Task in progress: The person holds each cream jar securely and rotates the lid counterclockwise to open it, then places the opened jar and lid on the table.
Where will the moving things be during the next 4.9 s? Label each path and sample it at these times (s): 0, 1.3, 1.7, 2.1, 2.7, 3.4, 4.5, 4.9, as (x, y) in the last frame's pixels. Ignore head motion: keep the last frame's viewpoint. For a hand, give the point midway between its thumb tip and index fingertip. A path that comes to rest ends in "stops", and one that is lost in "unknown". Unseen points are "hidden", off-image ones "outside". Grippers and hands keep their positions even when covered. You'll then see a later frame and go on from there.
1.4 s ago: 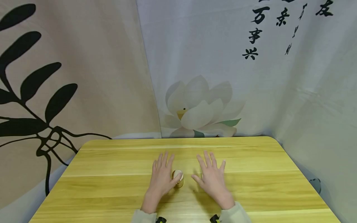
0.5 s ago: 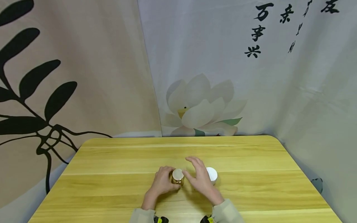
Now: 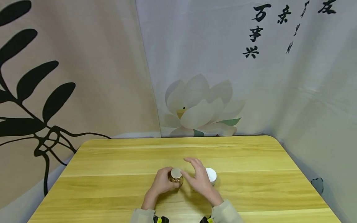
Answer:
gold cream jar: (175, 179) (186, 160) stops
gold jar lid: (176, 173) (190, 151) stops
left hand: (175, 178) (186, 161) stops
right hand: (179, 164) (184, 152) (185, 152) stops

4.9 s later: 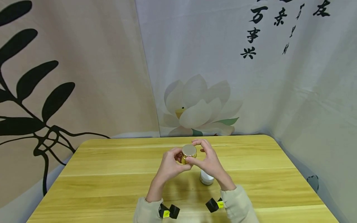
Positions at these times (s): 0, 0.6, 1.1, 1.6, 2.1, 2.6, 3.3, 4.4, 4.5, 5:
gold cream jar: (185, 159) (185, 159) (185, 160) (186, 159) (185, 159) (185, 159) (186, 159) (177, 157) (176, 157) (172, 159)
gold jar lid: (189, 151) (189, 151) (189, 151) (188, 151) (189, 151) (189, 151) (189, 149) (206, 149) (208, 149) (216, 153)
left hand: (187, 160) (187, 160) (187, 160) (187, 160) (186, 160) (186, 160) (186, 161) (176, 160) (175, 160) (171, 162)
right hand: (186, 152) (185, 150) (185, 149) (185, 151) (185, 152) (185, 151) (186, 149) (202, 149) (204, 150) (214, 153)

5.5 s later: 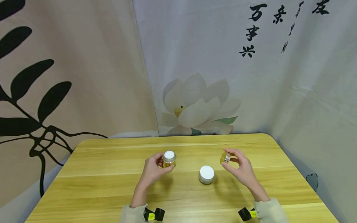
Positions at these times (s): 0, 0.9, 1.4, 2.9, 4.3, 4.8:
gold cream jar: (169, 159) (169, 160) (169, 160) (166, 160) (160, 168) (161, 173)
gold jar lid: (225, 158) (232, 164) (234, 172) (234, 185) stops
right hand: (220, 157) (226, 164) (226, 172) (226, 187) stops

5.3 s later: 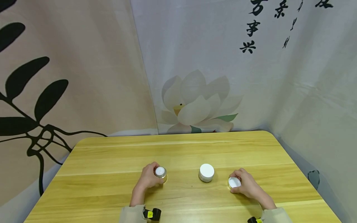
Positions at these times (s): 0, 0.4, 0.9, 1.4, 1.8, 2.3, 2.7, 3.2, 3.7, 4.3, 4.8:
frosted white cream jar: (206, 178) (206, 178) (206, 178) (206, 178) (206, 177) (206, 177) (203, 174) (200, 167) (198, 157) (195, 155) (191, 154)
white jar lid: (207, 170) (207, 170) (207, 170) (207, 170) (207, 170) (206, 170) (204, 167) (201, 160) (200, 149) (198, 145) (196, 144)
left hand: (159, 176) (166, 169) (191, 167) (200, 170) (203, 173) (203, 174) (201, 171) (198, 164) (197, 154) (194, 150) (193, 150)
right hand: (226, 185) (226, 185) (226, 185) (226, 184) (226, 184) (226, 184) (226, 183) (224, 176) (218, 161) (198, 148) (191, 147)

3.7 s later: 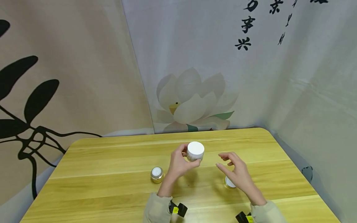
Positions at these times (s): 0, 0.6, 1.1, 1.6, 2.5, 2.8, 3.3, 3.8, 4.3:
frosted white cream jar: (195, 156) (191, 154) (187, 154) stops
right hand: (214, 160) (194, 147) (187, 146) (188, 147) (188, 144) (188, 148) (188, 146) stops

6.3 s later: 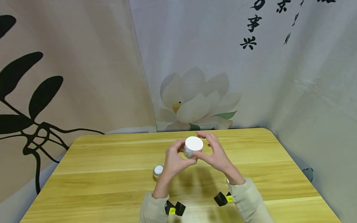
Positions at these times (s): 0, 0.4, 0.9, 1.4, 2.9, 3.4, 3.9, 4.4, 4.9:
white jar lid: (194, 143) (194, 144) (194, 143) (194, 143) (196, 141) (200, 140) (205, 142) (214, 143) (220, 148)
right hand: (191, 143) (191, 144) (191, 146) (192, 145) (193, 142) (196, 141) (202, 143) (211, 144) (218, 149)

